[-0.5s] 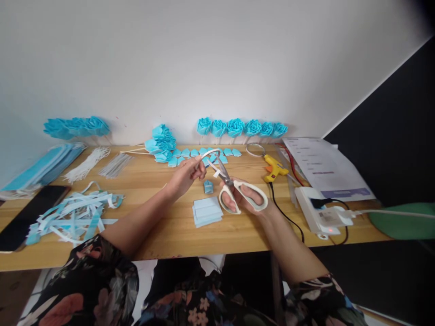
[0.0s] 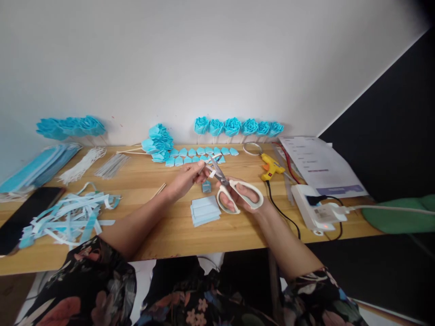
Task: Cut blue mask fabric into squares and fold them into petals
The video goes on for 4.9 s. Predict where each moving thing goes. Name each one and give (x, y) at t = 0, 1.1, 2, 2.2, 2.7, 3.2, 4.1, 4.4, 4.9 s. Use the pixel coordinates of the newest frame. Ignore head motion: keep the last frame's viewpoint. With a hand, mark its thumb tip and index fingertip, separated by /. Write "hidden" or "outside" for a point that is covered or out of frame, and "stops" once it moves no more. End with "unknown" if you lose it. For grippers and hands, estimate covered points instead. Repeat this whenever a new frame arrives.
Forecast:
left hand: (203, 160)/(208, 177) (211, 170)/(214, 177) (199, 152)/(205, 168) (201, 155)/(203, 173) (209, 167)/(207, 182) (208, 169)/(212, 178) (198, 155)/(203, 166) (198, 153)/(204, 168) (206, 161)/(203, 176)

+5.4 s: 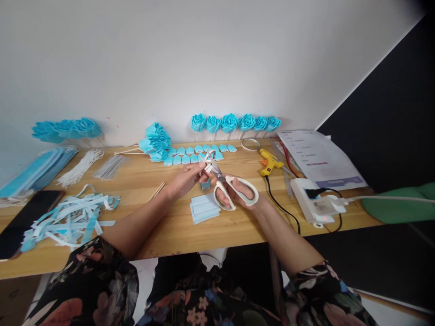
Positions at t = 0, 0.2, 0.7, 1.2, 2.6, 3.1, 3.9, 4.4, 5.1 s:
thin white tape roll: (208, 159) (208, 159) (207, 155) (201, 153) (200, 156) (194, 152) (201, 156) (198, 156) (197, 156)
left hand: (205, 162)/(208, 176) (204, 162)/(202, 175) (200, 156)/(205, 163) (203, 159)/(203, 159) (203, 162)/(201, 165) stops
right hand: (235, 179)/(212, 183) (236, 177)/(213, 183) (235, 181)/(212, 186) (229, 182)/(211, 182) (220, 189)/(208, 183) (224, 182)/(211, 178) (221, 182)/(212, 178) (221, 181)/(211, 178) (216, 184)/(209, 178)

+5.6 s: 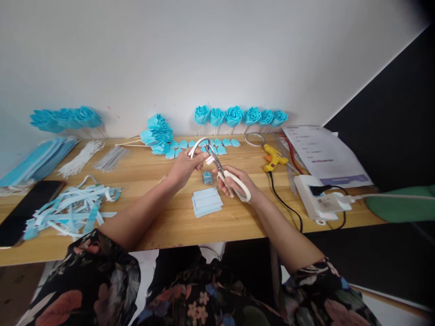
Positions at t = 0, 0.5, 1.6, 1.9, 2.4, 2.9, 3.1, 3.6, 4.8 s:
white-handled scissors: (224, 175) (224, 174) (222, 175) (223, 175) (230, 176) (230, 176) (230, 176) (232, 174) (232, 170)
thin white tape roll: (200, 149) (200, 149) (202, 150) (202, 149) (207, 148) (212, 150) (214, 153) (215, 152) (206, 145)
left hand: (211, 153)/(203, 159) (211, 155)/(207, 155) (212, 157)/(206, 161) (211, 157)/(206, 160) (211, 156)/(211, 151) (214, 160)/(218, 155) (216, 164)/(215, 164) (214, 163)/(217, 164) (200, 144)/(206, 152)
right hand: (223, 178)/(213, 173) (223, 176)/(214, 171) (215, 182)/(212, 174) (216, 183)/(212, 174) (240, 176)/(217, 177) (240, 173)/(217, 178) (242, 171)/(218, 178) (240, 169)/(219, 178) (248, 170)/(219, 172)

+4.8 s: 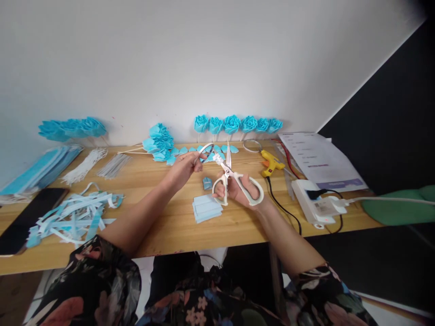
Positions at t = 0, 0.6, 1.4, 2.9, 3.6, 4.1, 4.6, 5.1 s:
white-handled scissors: (230, 176) (225, 184) (227, 184) (230, 180) (253, 161) (291, 168) (243, 196) (236, 193)
thin white tape roll: (205, 152) (207, 155) (216, 163) (218, 164) (226, 157) (236, 160) (246, 162) (246, 162)
left hand: (199, 151)/(205, 159) (202, 148)/(209, 163) (211, 161)/(215, 177) (207, 157)/(210, 179) (230, 166)/(228, 175) unknown
right hand: (245, 175)/(218, 178) (240, 179)/(214, 188) (240, 181)/(212, 188) (243, 172)/(217, 185) (262, 169)/(233, 161) (295, 166)/(276, 159) (248, 206)/(232, 198) (271, 198)/(243, 202)

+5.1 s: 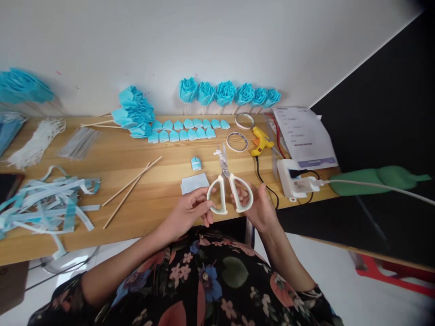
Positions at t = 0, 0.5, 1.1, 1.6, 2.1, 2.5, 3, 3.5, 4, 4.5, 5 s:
white-handled scissors: (227, 178) (229, 182) (233, 163) (236, 167) stops
folded blue fabric petal: (196, 164) (196, 164) (196, 164) (196, 164) (195, 163) (195, 155) (196, 160) (191, 155) (192, 156) (195, 158) (199, 168)
wooden skewer: (133, 181) (133, 181) (145, 169) (146, 167) (128, 171) stops
wooden skewer: (127, 196) (127, 196) (135, 183) (129, 188) (124, 192) stops
left hand: (216, 202)/(219, 191) (211, 206)/(216, 194) (145, 178)/(146, 163) (137, 177)/(143, 165) (185, 161)/(186, 150) (197, 161)/(192, 167) (197, 167)/(192, 172) (196, 164)/(188, 169) (197, 164)/(189, 169) (196, 165)/(189, 173) (201, 174)/(192, 180)
right hand: (260, 181)/(232, 183) (245, 189)/(238, 183) (250, 168)/(243, 165) (213, 161)/(207, 159) (196, 155)/(195, 156) (197, 148)/(196, 149) (193, 154)/(189, 146) (242, 147)/(239, 145) (233, 155)/(230, 155) (238, 152)/(233, 151) (202, 168)/(194, 168)

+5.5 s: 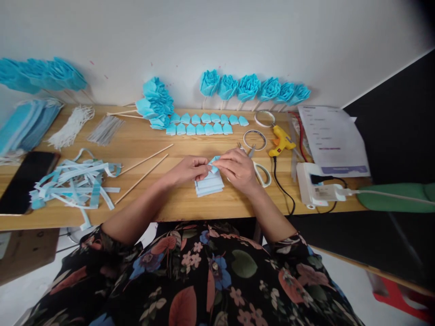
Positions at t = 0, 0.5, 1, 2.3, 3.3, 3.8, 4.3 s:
folded blue fabric petal: (214, 164) (213, 163) (213, 162) (217, 153) (215, 160) (212, 158) (211, 159)
left hand: (214, 170)/(204, 176) (213, 167)/(205, 174) (215, 171)/(211, 171) (213, 158)/(212, 164) (216, 164)/(210, 166) (214, 161)/(205, 164) (215, 162)/(206, 165)
right hand: (218, 165)/(210, 166) (219, 164)/(210, 166) (219, 163)/(210, 166) (214, 163)/(216, 141) (215, 164)/(212, 147) (254, 149)/(249, 147) (248, 152)/(245, 153)

